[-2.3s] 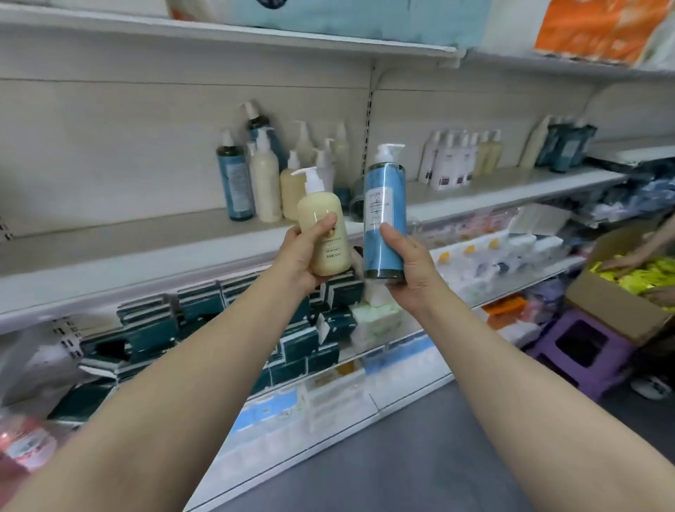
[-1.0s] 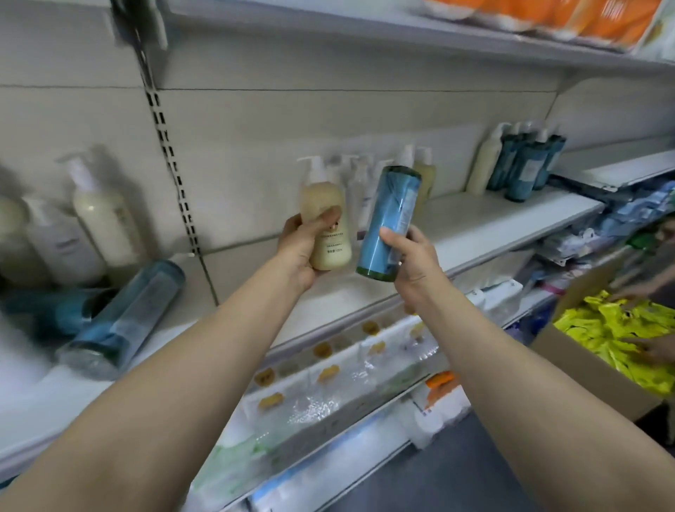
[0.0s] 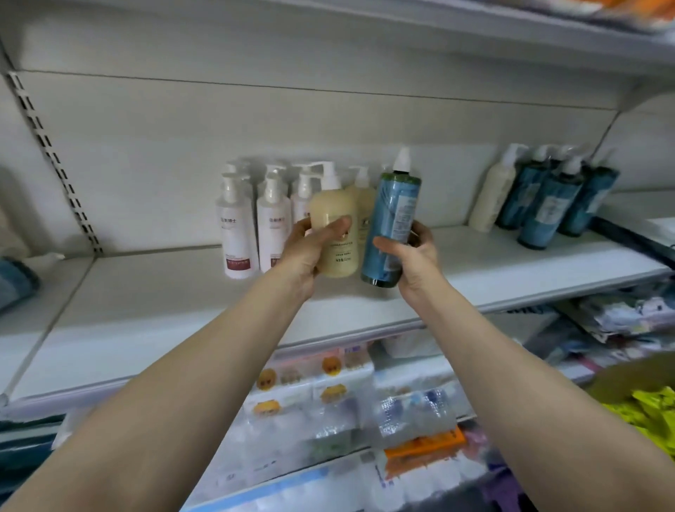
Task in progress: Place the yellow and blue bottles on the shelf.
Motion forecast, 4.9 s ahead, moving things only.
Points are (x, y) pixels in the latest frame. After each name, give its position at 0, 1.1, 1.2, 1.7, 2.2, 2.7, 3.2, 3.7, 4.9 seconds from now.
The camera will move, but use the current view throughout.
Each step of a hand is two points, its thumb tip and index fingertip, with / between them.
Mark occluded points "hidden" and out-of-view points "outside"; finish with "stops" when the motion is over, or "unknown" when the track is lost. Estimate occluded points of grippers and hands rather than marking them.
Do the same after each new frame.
squat yellow pump bottle: (334, 229) (406, 226) (407, 225) (401, 222) stops
blue pump bottle: (390, 226) (523, 215) (527, 214) (534, 208) (518, 209) (509, 218) (576, 214) (624, 213) (625, 201)
left hand: (348, 223)/(329, 221) (418, 219)/(388, 215) (418, 218)/(391, 214) (410, 218)/(392, 212) (408, 224)/(386, 218) (452, 209)/(425, 190) (549, 219)/(524, 205) (600, 220)/(579, 210) (613, 223)/(581, 214)
right hand: (371, 245)/(397, 222) (486, 231)/(505, 209) (491, 229)/(509, 208) (499, 222)/(512, 204) (480, 224)/(494, 205) (471, 230)/(490, 213) (533, 221)/(545, 211) (591, 237)/(597, 216) (591, 234)/(598, 221)

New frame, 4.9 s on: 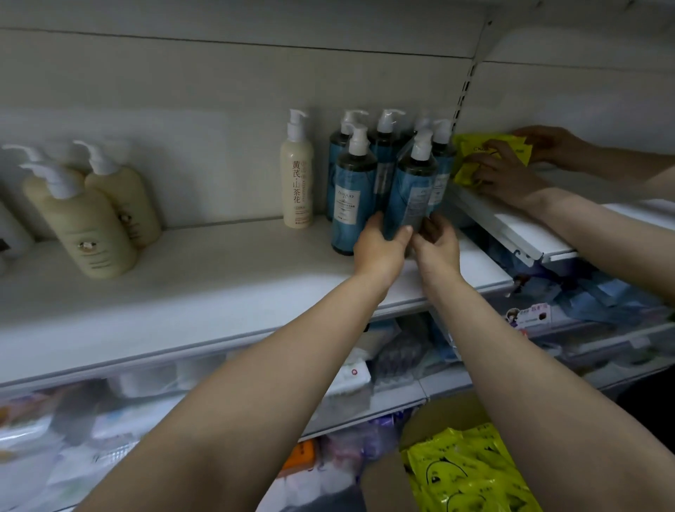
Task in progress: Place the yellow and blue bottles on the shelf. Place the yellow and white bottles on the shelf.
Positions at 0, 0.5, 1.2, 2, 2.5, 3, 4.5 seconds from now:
left hand: (408, 226)/(384, 210) (173, 259)/(167, 259) unknown
right hand: (404, 236)/(426, 216) (245, 248)/(247, 243) outside unknown

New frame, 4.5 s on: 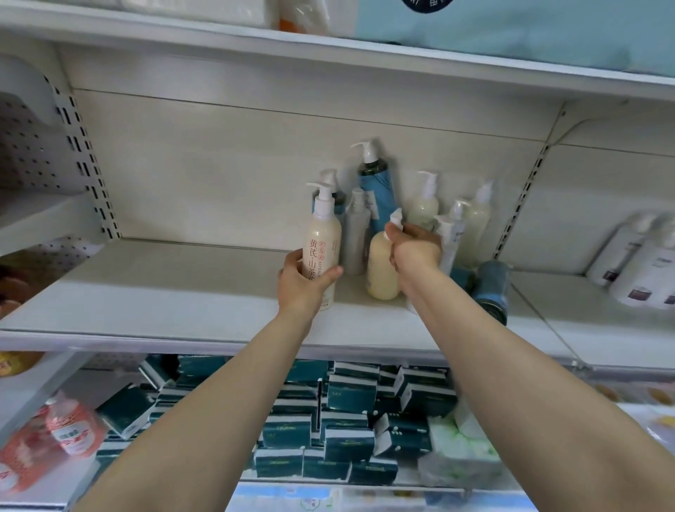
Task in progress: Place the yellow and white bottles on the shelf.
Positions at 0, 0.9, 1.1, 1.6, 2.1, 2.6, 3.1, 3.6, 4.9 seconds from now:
tall cream pump bottle with red lettering: (322, 249) (321, 252) (321, 252) (353, 244) (503, 283) (667, 327) outside outside outside
squat yellow pump bottle: (384, 263) (366, 264) (368, 267) (419, 259) (615, 310) outside outside outside outside
left hand: (344, 268)/(309, 251) (334, 275)/(311, 253) (335, 278)/(309, 256) (381, 269)/(348, 255) (581, 326)/(518, 305) outside outside outside outside
right hand: (388, 222)/(395, 222) (345, 276)/(376, 264) (350, 279)/(379, 268) (410, 274)/(427, 262) (633, 332)/(613, 318) outside outside outside outside

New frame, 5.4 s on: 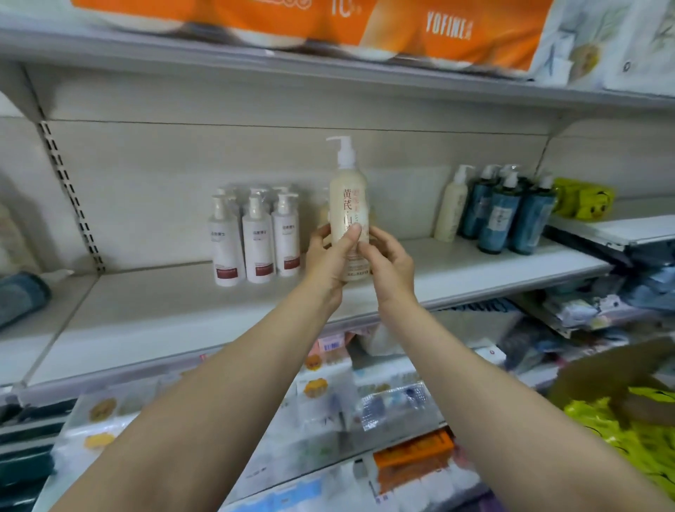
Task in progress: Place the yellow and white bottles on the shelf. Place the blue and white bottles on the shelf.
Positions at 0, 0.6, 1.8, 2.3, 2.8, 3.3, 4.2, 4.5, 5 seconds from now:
tall cream pump bottle with red lettering: (349, 216) (422, 218) (419, 207) (417, 207) (418, 207) (417, 208) (424, 210) stops
left hand: (361, 229)/(342, 226) (425, 234)/(407, 226) (419, 222)/(411, 213) (423, 219)/(405, 221) (427, 223)/(403, 222) (423, 229)/(404, 224) (432, 229)/(411, 239) (381, 232)/(368, 241) (151, 271)/(147, 286)
right hand: (359, 246)/(363, 229) (428, 243)/(431, 226) (423, 223)/(418, 212) (448, 213)/(459, 208) (442, 220)/(458, 213) (440, 223)/(450, 217) (439, 233)/(445, 237) (401, 237)/(407, 239) (198, 258)/(217, 255)

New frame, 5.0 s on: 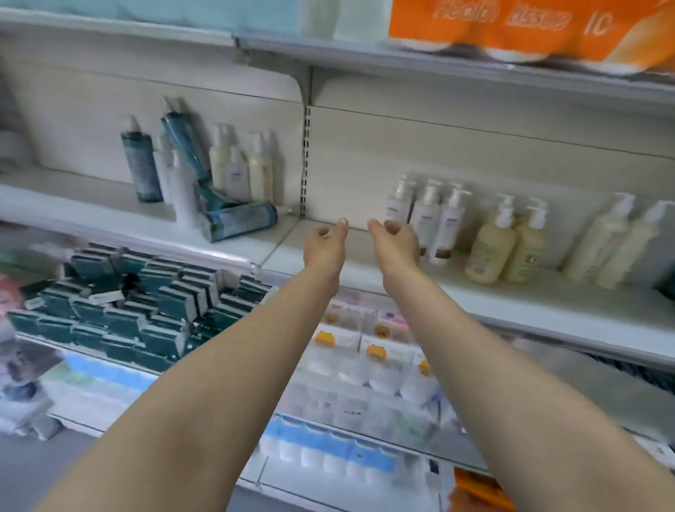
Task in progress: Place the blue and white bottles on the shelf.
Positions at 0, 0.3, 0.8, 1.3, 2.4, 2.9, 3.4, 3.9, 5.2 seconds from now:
blue pump bottle: (141, 165) (141, 165) (141, 165) (141, 165) (141, 165) (139, 164) (121, 166) (127, 168) (190, 199)
white pump bottle with maroon label: (184, 194) (184, 194) (184, 194) (179, 193) (161, 169) (164, 173) (158, 171) (173, 170) (240, 202)
left hand: (342, 218)/(332, 230) (228, 214)/(220, 226) (125, 177)/(127, 193) (137, 174)/(155, 187) (119, 167)/(112, 174) (137, 164)/(132, 162) (118, 161)/(114, 163) (112, 154)/(131, 169) (176, 184)/(205, 194)
right hand: (374, 219)/(384, 222) (259, 207)/(271, 213) (170, 177)/(189, 181) (156, 178)/(180, 180) (142, 164)/(157, 162) (144, 166)/(165, 167) (138, 167)/(160, 170) (152, 167)/(172, 178) (222, 201)/(241, 206)

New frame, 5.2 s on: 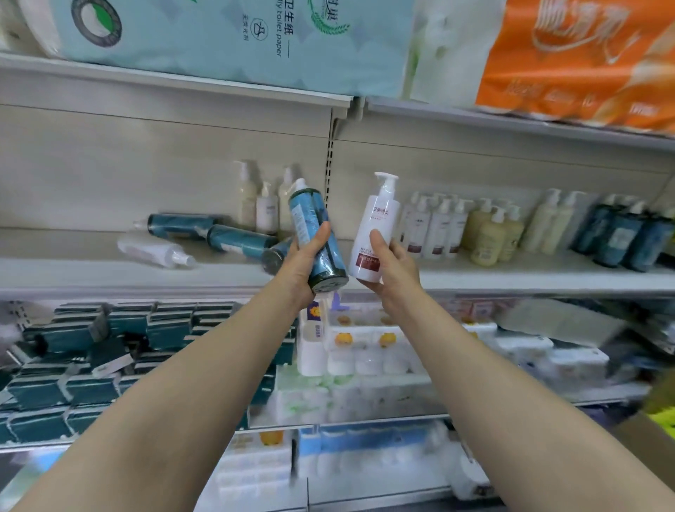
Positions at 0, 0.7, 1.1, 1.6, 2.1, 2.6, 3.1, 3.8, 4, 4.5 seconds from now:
blue pump bottle: (316, 238) (399, 250) (416, 237) (403, 223) (410, 228) (461, 253) (524, 253) (575, 241) (580, 242) (604, 241)
white pump bottle with maroon label: (374, 234) (467, 262) (466, 245) (437, 241) (427, 245) stops
left hand: (334, 227)/(323, 232) (416, 252)/(406, 255) (426, 238)/(418, 242) (413, 225)/(400, 229) (419, 230)/(406, 235) (465, 253)/(463, 257) (533, 256)/(524, 256) (574, 250)/(562, 243) (586, 252)/(571, 241) (627, 248)/(594, 237)
right hand: (371, 235)/(371, 237) (454, 267)/(460, 267) (456, 250)/(471, 245) (427, 251)/(441, 244) (439, 233)/(443, 245) (478, 252)/(465, 261) (536, 260)/(526, 260) (591, 250)/(574, 247) (596, 251)/(577, 249) (617, 252)/(598, 249)

